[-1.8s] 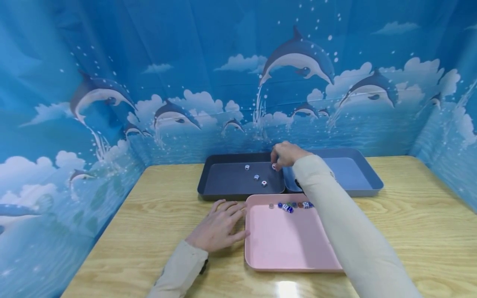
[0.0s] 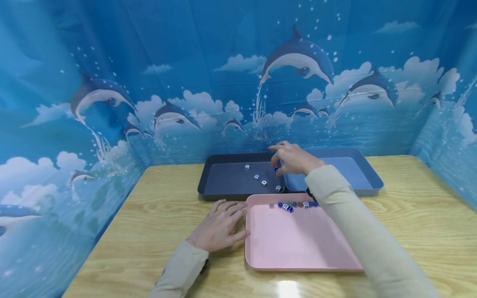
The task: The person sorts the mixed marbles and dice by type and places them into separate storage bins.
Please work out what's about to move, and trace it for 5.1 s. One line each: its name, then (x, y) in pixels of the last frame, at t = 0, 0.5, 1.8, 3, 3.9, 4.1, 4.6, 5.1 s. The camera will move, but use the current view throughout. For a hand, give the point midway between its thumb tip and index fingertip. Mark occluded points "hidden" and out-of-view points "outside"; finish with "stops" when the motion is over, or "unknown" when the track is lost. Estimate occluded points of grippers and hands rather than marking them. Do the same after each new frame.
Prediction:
white die: (285, 206) (285, 206) (285, 207) (280, 191) (276, 174) (275, 173) (273, 170) (272, 189)
right hand: (273, 173) (276, 184) (284, 209) (278, 195) (274, 176) (273, 174) (271, 171) (270, 169)

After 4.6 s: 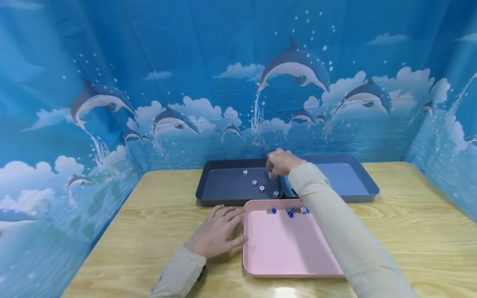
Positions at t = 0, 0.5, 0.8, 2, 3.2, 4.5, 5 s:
white die: (271, 175) (270, 194) stops
right hand: (269, 176) (268, 174) (269, 174) (272, 178) (284, 195) (290, 216) (291, 217)

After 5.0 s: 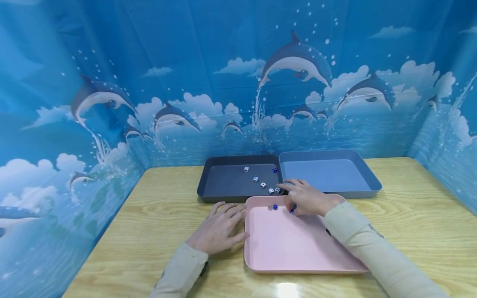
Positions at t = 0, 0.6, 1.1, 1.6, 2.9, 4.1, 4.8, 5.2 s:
blue die: (293, 211) (289, 205) (285, 195) (279, 184) (273, 170) (274, 187) stops
right hand: (292, 214) (289, 208) (282, 200) (277, 185) (270, 171) (272, 173) (279, 179) (284, 182)

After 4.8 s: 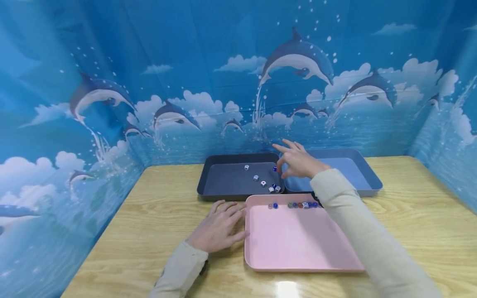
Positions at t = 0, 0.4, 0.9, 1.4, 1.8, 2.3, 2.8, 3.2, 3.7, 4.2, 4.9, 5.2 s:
white die: (306, 205) (306, 205) (306, 205) (306, 205) (306, 205) (305, 206) (305, 206) (304, 205) (296, 192) (284, 179) (277, 169) (277, 169)
right hand: (280, 177) (284, 181) (288, 188) (297, 200) (303, 205) (303, 208) (304, 210) (303, 209) (295, 197) (284, 182) (276, 170) (276, 169)

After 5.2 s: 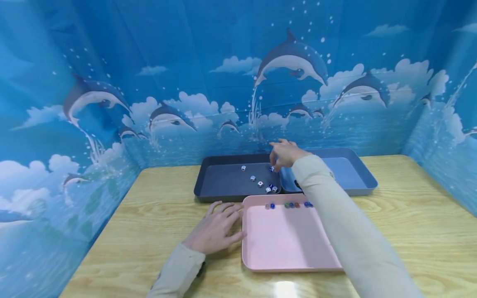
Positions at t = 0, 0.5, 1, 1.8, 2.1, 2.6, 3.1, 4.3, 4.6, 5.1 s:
left hand: (246, 221) (246, 222) (245, 222) (245, 221) (246, 221) (245, 222) (246, 222) (247, 221) (251, 216) (263, 206)

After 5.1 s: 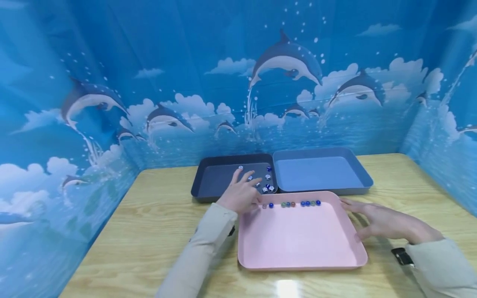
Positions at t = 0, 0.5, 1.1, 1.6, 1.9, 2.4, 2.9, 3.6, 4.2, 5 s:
clear brownish marble: (265, 206) (265, 206) (265, 204) hidden hidden hidden hidden (287, 164) hidden hidden
left hand: (259, 205) (265, 203) (264, 206) (263, 205) (264, 205) (266, 204) (280, 180) (287, 166) (285, 159) (285, 159)

